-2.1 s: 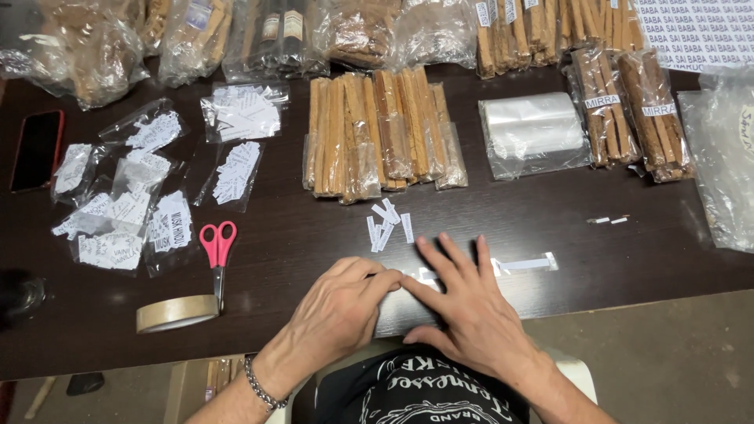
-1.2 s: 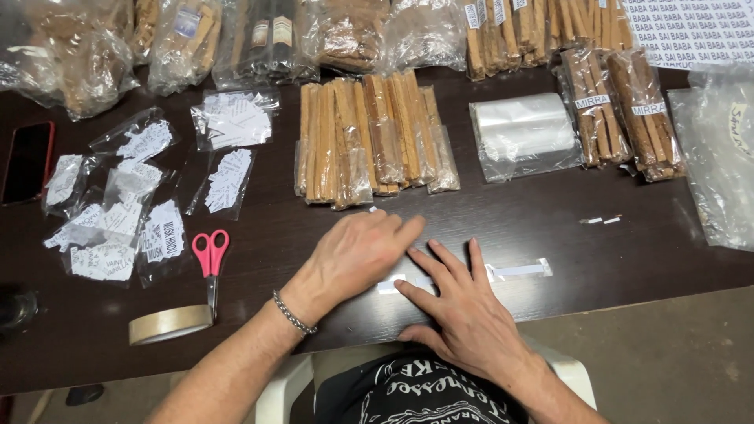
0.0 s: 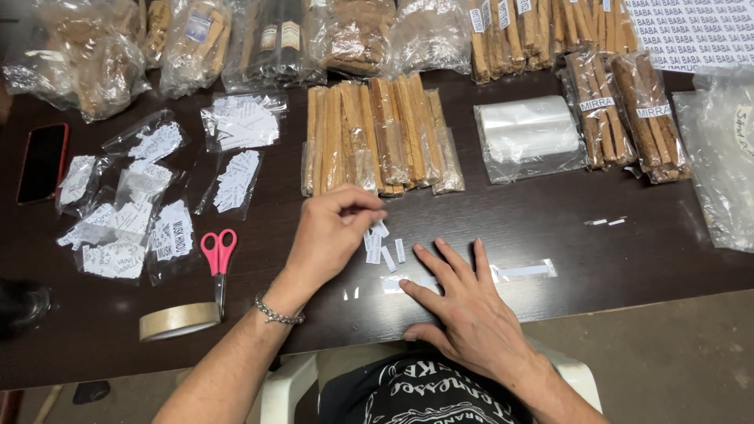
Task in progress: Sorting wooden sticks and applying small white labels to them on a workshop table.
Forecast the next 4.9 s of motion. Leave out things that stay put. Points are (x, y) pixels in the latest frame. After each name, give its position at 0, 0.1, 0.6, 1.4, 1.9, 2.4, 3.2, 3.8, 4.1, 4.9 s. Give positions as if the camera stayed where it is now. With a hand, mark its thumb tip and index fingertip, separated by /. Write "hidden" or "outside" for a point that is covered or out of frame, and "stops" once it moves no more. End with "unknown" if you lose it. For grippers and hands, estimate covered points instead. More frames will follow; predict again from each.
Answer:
small white paper label: hidden hidden hidden (358, 283) (331, 280) (327, 288) (356, 285) stops
left hand: (380, 213)/(386, 207) (375, 212)/(379, 205) (385, 263)/(403, 249) (349, 283)/(353, 291) (327, 280)/(320, 282) (337, 290)/(323, 283) (358, 282)/(344, 275) (363, 285)/(344, 272) (363, 286)/(346, 271) (365, 289)/(348, 266)

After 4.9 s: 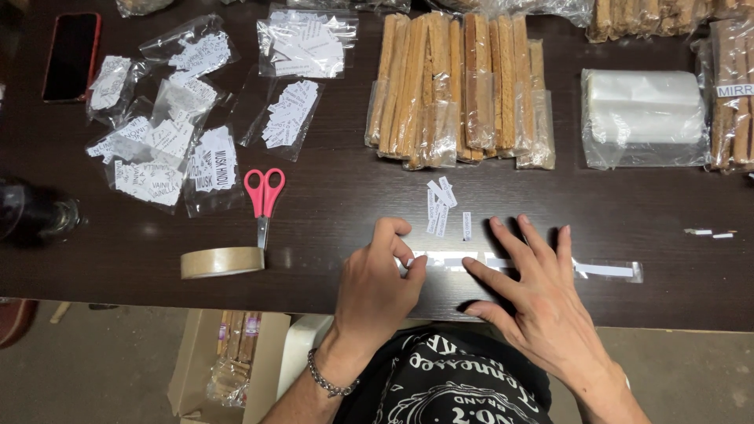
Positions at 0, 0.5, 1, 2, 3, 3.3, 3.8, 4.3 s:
small white paper label: hidden hidden hidden hidden hidden (434, 189) (404, 219) (380, 244)
left hand: (420, 260)/(406, 233) (404, 256)/(385, 239) (406, 290)/(404, 264) (387, 268)/(371, 226) (428, 193)/(466, 166) (430, 184)/(435, 147) (384, 223)/(376, 188) (367, 248)/(361, 188)
right hand: (469, 311)/(466, 260) (469, 312)/(466, 261) (470, 309)/(469, 261) (424, 316)/(424, 259) (428, 314)/(432, 264) stops

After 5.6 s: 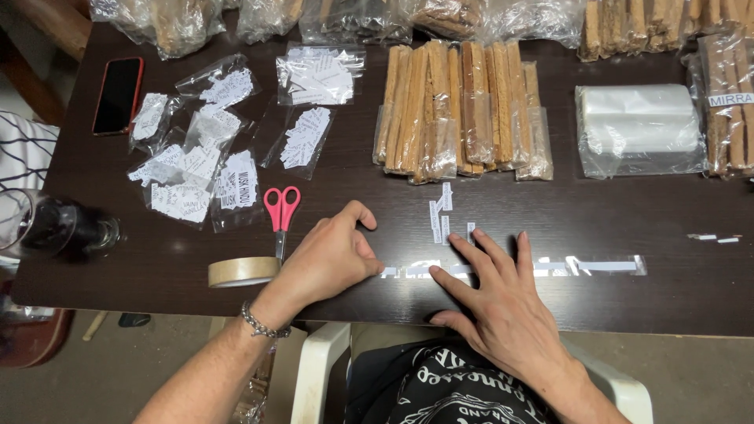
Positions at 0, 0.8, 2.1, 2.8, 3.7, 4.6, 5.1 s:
left hand: (380, 268)/(374, 232) (380, 261)/(373, 230) (444, 209)/(470, 194) (459, 223)/(477, 226) (460, 221)/(481, 222) (342, 226)/(361, 224) (338, 234)/(358, 242)

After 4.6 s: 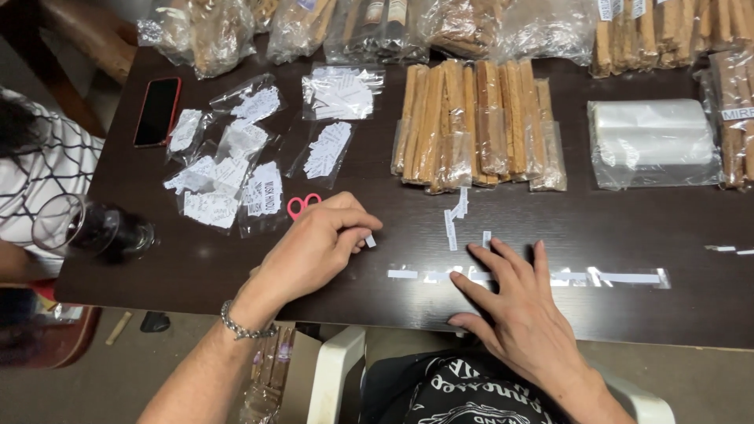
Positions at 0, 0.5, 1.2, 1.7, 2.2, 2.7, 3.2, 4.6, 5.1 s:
small white paper label: (370, 240) (372, 248) (378, 258) (372, 269) (371, 271) (370, 270) (373, 271) (375, 272) (380, 275)
left hand: (363, 230)/(381, 228) (359, 238)/(377, 246) (341, 249)/(370, 255) (358, 267)/(362, 251) (354, 268)/(360, 251) (359, 272)/(359, 247) (356, 268)/(360, 248) (361, 281)/(354, 240) (357, 276)/(355, 240)
right hand: (452, 322)/(454, 277) (452, 319)/(456, 276) (454, 315)/(455, 276) (452, 314)/(453, 272) (453, 313)/(454, 274) (453, 313)/(454, 274) (453, 314)/(454, 275) (457, 309)/(459, 274) (488, 302)/(481, 257)

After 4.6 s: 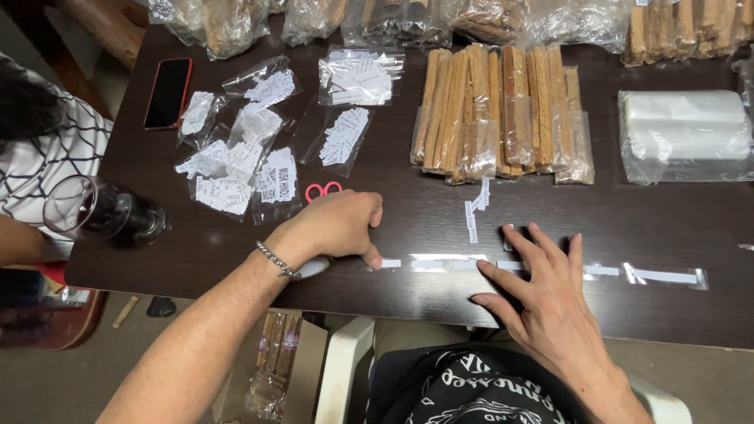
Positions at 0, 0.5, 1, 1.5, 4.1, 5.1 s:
roll of clear tape: (312, 267) (312, 267) (312, 267) (353, 280) (222, 261) (226, 262)
pink-handled scissors: (323, 193) (323, 193) (323, 193) (323, 193) (323, 193) (494, 252)
left hand: (377, 271)/(370, 229) (373, 267)/(371, 229) (378, 268)/(378, 241) (363, 273)/(364, 273) (203, 261)/(212, 240) (211, 249)/(212, 240)
right hand: (477, 302)/(479, 267) (509, 296)/(504, 250) (645, 337)/(696, 273) (692, 342)/(748, 281) unknown

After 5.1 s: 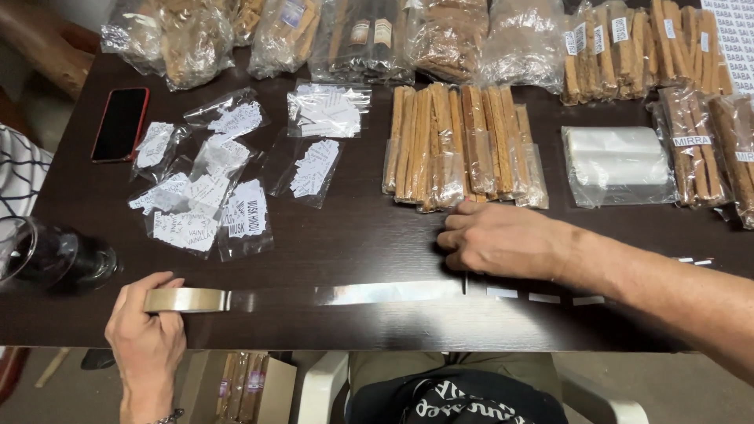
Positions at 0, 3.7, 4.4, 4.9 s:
roll of clear tape: (187, 300) (174, 283) (168, 290) (164, 294)
pink-handled scissors: (464, 273) hidden hidden (245, 301)
left hand: (172, 288)/(173, 278) (143, 280)/(151, 289) (148, 304)/(132, 287) (123, 309)/(120, 282)

